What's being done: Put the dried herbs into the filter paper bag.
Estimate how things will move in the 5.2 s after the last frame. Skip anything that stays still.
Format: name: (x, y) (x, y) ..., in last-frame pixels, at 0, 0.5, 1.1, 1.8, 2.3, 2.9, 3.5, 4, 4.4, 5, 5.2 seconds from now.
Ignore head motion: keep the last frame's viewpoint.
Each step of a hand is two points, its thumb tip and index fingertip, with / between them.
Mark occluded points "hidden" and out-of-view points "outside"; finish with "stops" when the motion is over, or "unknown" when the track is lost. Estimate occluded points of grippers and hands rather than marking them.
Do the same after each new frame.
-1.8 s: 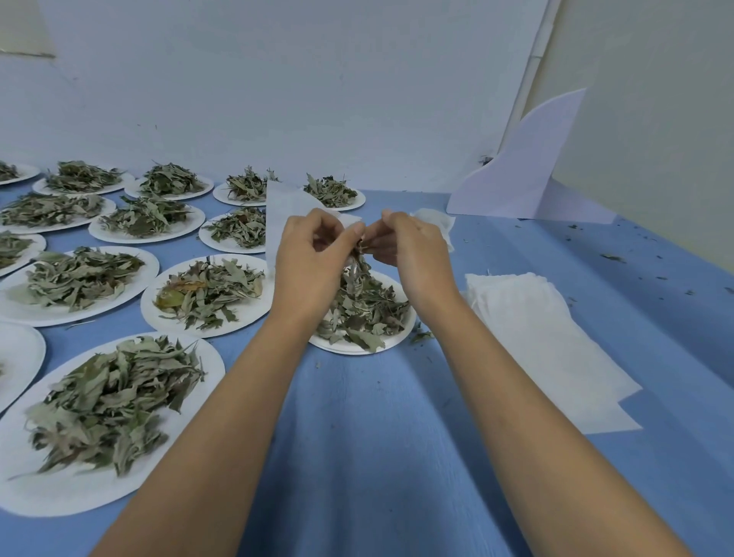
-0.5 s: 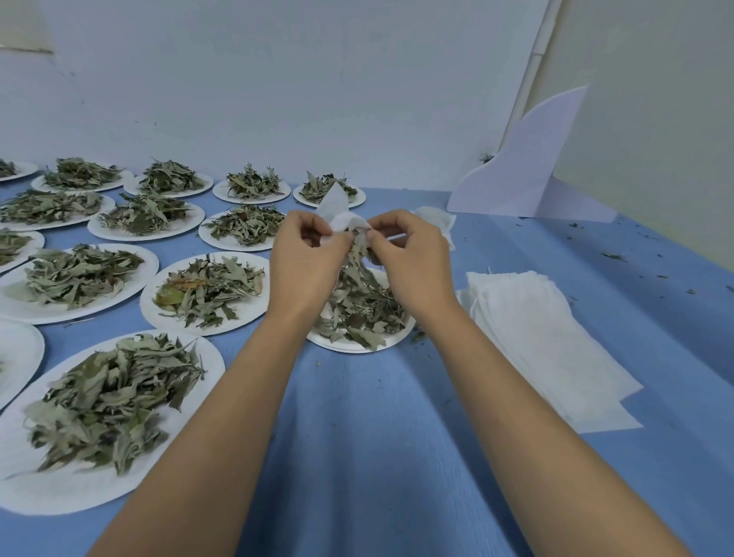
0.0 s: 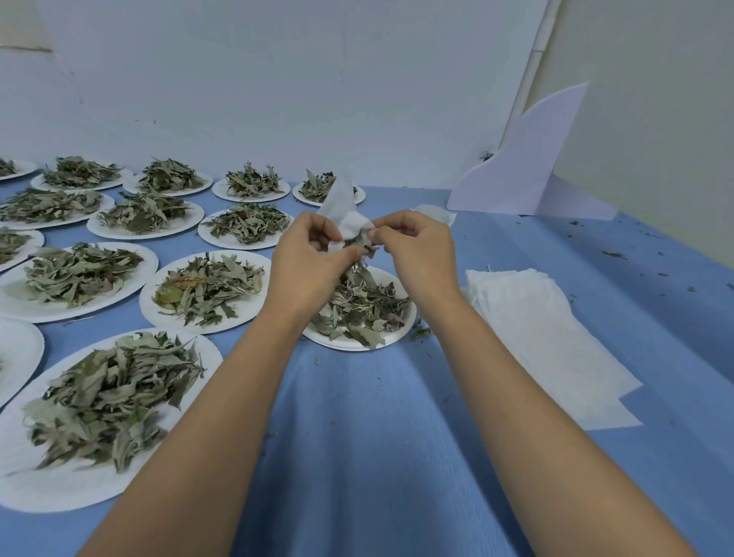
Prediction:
white filter paper bag: (343, 211) (338, 221) (357, 228) (329, 224) (323, 209) (306, 206) (334, 225) (340, 228) (326, 224) (345, 244) (346, 243)
bunch of dried green herbs: (360, 303) (360, 303) (360, 303) (360, 303) (346, 291) (348, 281) (370, 257) (378, 267) (384, 266) (372, 273) (371, 274)
left hand: (366, 246)/(339, 235) (315, 243)/(310, 238) (368, 256)/(345, 230) (324, 219)/(296, 205) (311, 205)/(294, 191) (303, 199)/(280, 191) (331, 232)/(323, 213) (355, 239)/(359, 226) (399, 271)/(385, 233) (367, 259)/(360, 232) (366, 259)/(359, 236)
right hand: (370, 232)/(367, 229) (344, 248)/(342, 244) (375, 232)/(372, 228) (340, 243)/(355, 219) (357, 313)/(334, 276) (365, 275)/(356, 259) (375, 253)/(375, 237) (375, 260)/(372, 248) (388, 265)/(372, 259) (374, 252)/(370, 250) (374, 234)/(371, 238)

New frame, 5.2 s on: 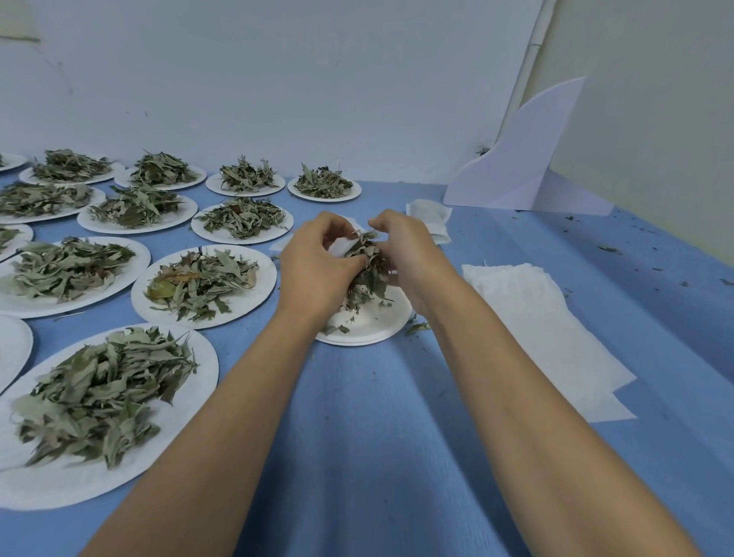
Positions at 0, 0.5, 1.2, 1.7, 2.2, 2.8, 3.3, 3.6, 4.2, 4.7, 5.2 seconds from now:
white filter paper bag: (341, 238) (341, 230) (346, 216) (336, 220) (350, 213) (343, 225) (337, 204) (351, 210) (322, 210) (326, 209) (321, 198)
bunch of dried green herbs: (366, 269) (360, 269) (349, 270) (341, 275) (353, 282) (348, 297) stops
left hand: (361, 254)/(354, 230) (358, 245)/(355, 229) (346, 241)/(339, 224) (318, 236)/(318, 221) (368, 223)/(354, 233) (360, 234)/(347, 220) (334, 226)/(333, 208) (362, 235)/(349, 215) (322, 226)/(312, 219) (320, 212)/(308, 204) (362, 222)/(370, 214)
right hand: (370, 229)/(366, 233) (375, 231)/(384, 231) (369, 233)/(358, 230) (357, 241)/(350, 237) (376, 232)/(370, 229) (364, 236)/(355, 233) (359, 227)/(357, 227) (373, 231)/(367, 225) (338, 229)/(339, 221) (340, 246)/(348, 240) (366, 228)/(350, 229)

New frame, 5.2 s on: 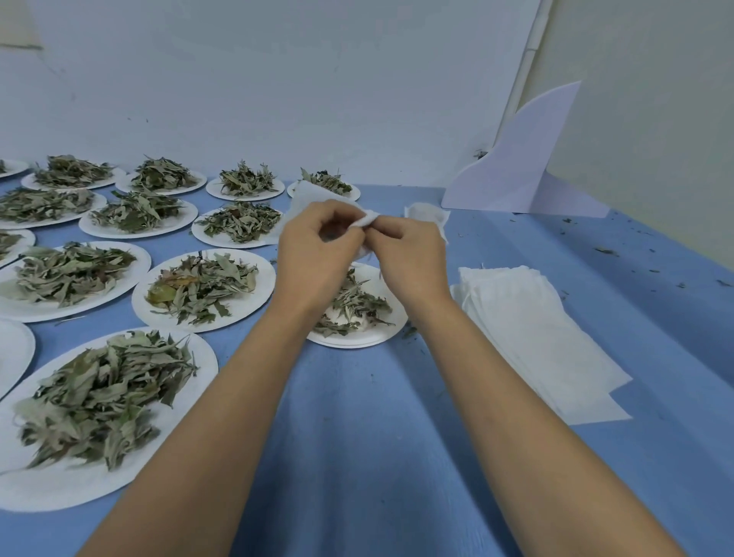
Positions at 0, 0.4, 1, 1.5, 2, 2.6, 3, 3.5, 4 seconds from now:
white filter paper bag: (319, 202) (326, 215) (312, 206) (306, 204) (303, 207) (299, 206) (302, 207) (305, 208) (305, 213)
bunch of dried green herbs: (352, 303) (352, 303) (336, 294) (321, 288) (330, 299) (332, 299) (332, 301) (348, 304) (329, 289)
left hand: (359, 226)/(368, 218) (310, 202)/(313, 194) (288, 193)/(294, 185) (283, 192)/(288, 187) (278, 195)/(281, 187) (273, 193)/(276, 188) (277, 194)/(280, 187) (281, 195)/(283, 187) (282, 198)/(284, 193)
right hand: (364, 231)/(348, 233) (385, 232)/(377, 221) (359, 304)/(364, 294) (293, 324)/(300, 239) (317, 293)/(321, 294) (295, 276)/(301, 253) (309, 281)/(308, 284) (328, 272)/(336, 238) (320, 294)/(326, 287)

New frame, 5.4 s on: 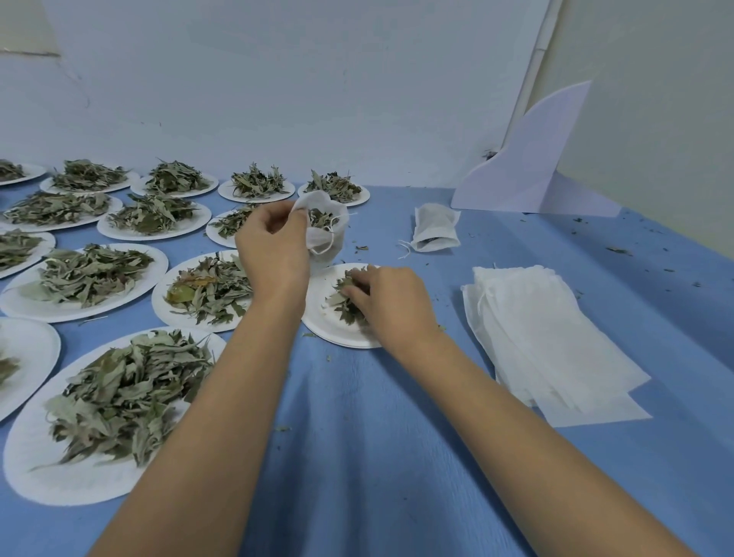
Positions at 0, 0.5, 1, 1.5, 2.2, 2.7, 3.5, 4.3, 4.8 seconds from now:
white filter paper bag: (321, 223) (326, 226) (326, 225) (337, 231) (332, 230) (325, 227) (336, 219) (343, 223) (372, 235)
bunch of dried green herbs: (347, 299) (345, 294) (345, 294) (369, 249) (390, 277) (386, 274) (365, 250) (346, 246) (375, 249)
left hand: (298, 207)/(300, 200) (303, 211)/(307, 205) (302, 209)/(305, 205) (326, 218)/(327, 219) (412, 288)/(391, 258) (392, 268)/(378, 251) (376, 250)/(351, 243) (331, 247)/(332, 238) (365, 251)/(362, 238)
right hand: (346, 280)/(356, 285) (354, 295)/(361, 310) (367, 289)/(349, 273) (362, 250)/(358, 229) (387, 273)/(370, 256) (397, 239)/(386, 252) (370, 251)/(362, 239) (358, 260)/(363, 263) (385, 242)/(387, 246)

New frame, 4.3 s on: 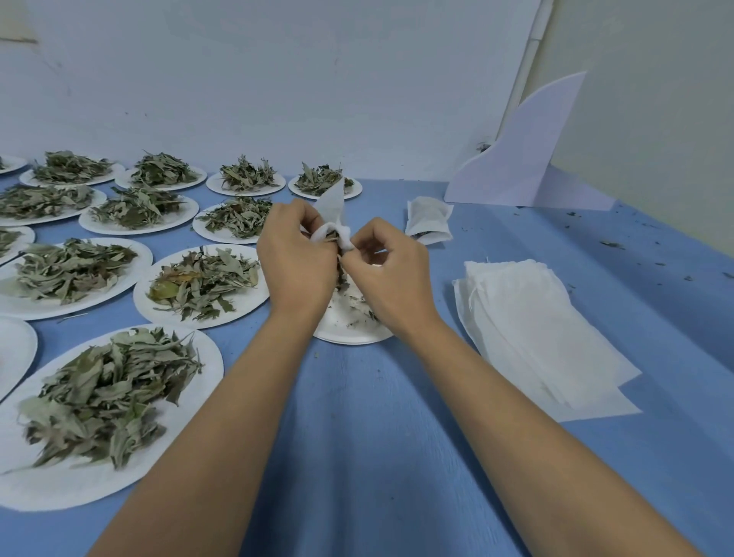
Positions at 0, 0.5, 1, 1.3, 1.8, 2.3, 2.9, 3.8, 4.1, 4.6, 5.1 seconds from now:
white filter paper bag: (331, 216) (361, 229) (332, 227) (331, 227) (314, 210) (306, 210) (306, 213) (307, 214) (312, 213) (334, 219) (338, 212)
bunch of dried green herbs: (334, 240) (364, 243) (331, 242) (333, 231) (316, 209) (307, 206) (307, 209) (309, 210) (314, 210) (340, 221) hidden
left hand: (320, 241)/(320, 231) (354, 245)/(351, 232) (325, 242)/(317, 241) (330, 216)/(312, 227) (297, 191)/(290, 212) (287, 190)/(278, 211) (285, 193)/(277, 215) (286, 194)/(278, 215) (295, 194)/(284, 214) (326, 210)/(320, 222) (365, 242)/(362, 241)
right hand: (347, 255)/(351, 257) (375, 236)/(376, 240) (346, 245)/(342, 247) (348, 268)/(364, 230) (288, 290)/(321, 246) (322, 256)/(320, 256) (329, 309)/(343, 267) (335, 292)/(325, 296) (335, 284)/(316, 285) (352, 221)/(344, 208) (374, 224)/(370, 212)

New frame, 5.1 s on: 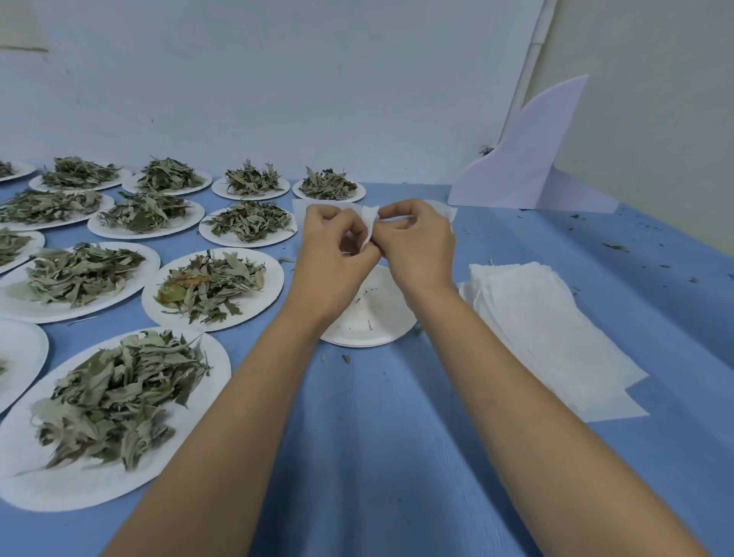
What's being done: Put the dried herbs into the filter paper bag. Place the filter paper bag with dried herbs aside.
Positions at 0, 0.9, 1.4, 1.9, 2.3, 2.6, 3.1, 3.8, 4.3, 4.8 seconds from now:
white filter paper bag: (344, 216) (386, 233) (355, 233) (354, 210) (359, 211) (367, 204) (403, 218) (415, 217) (425, 217) (425, 217)
bunch of dried green herbs: hidden hidden (354, 232) (353, 227) hidden hidden hidden hidden (423, 223) (423, 223)
white filter paper bag: (553, 331) (553, 331) (553, 331) (553, 331) (553, 331) (553, 331) (553, 331) (553, 331) (553, 331) (556, 311)
left hand: (371, 246)/(368, 244) (376, 250)/(371, 246) (342, 224)/(338, 219) (328, 229)/(337, 195) (353, 222)/(369, 228) (370, 226)/(372, 222) (372, 218)/(382, 210) (444, 214)/(448, 211) (505, 301)/(484, 289) (465, 252)/(468, 256)
right hand: (379, 227)/(375, 216) (377, 236)/(388, 225) (358, 242)/(354, 221) (391, 226)/(366, 188) (394, 230)/(371, 203) (411, 207)/(407, 183) (431, 222)/(422, 225) (473, 177)/(455, 169) (531, 212)/(496, 214) (540, 185)/(503, 189)

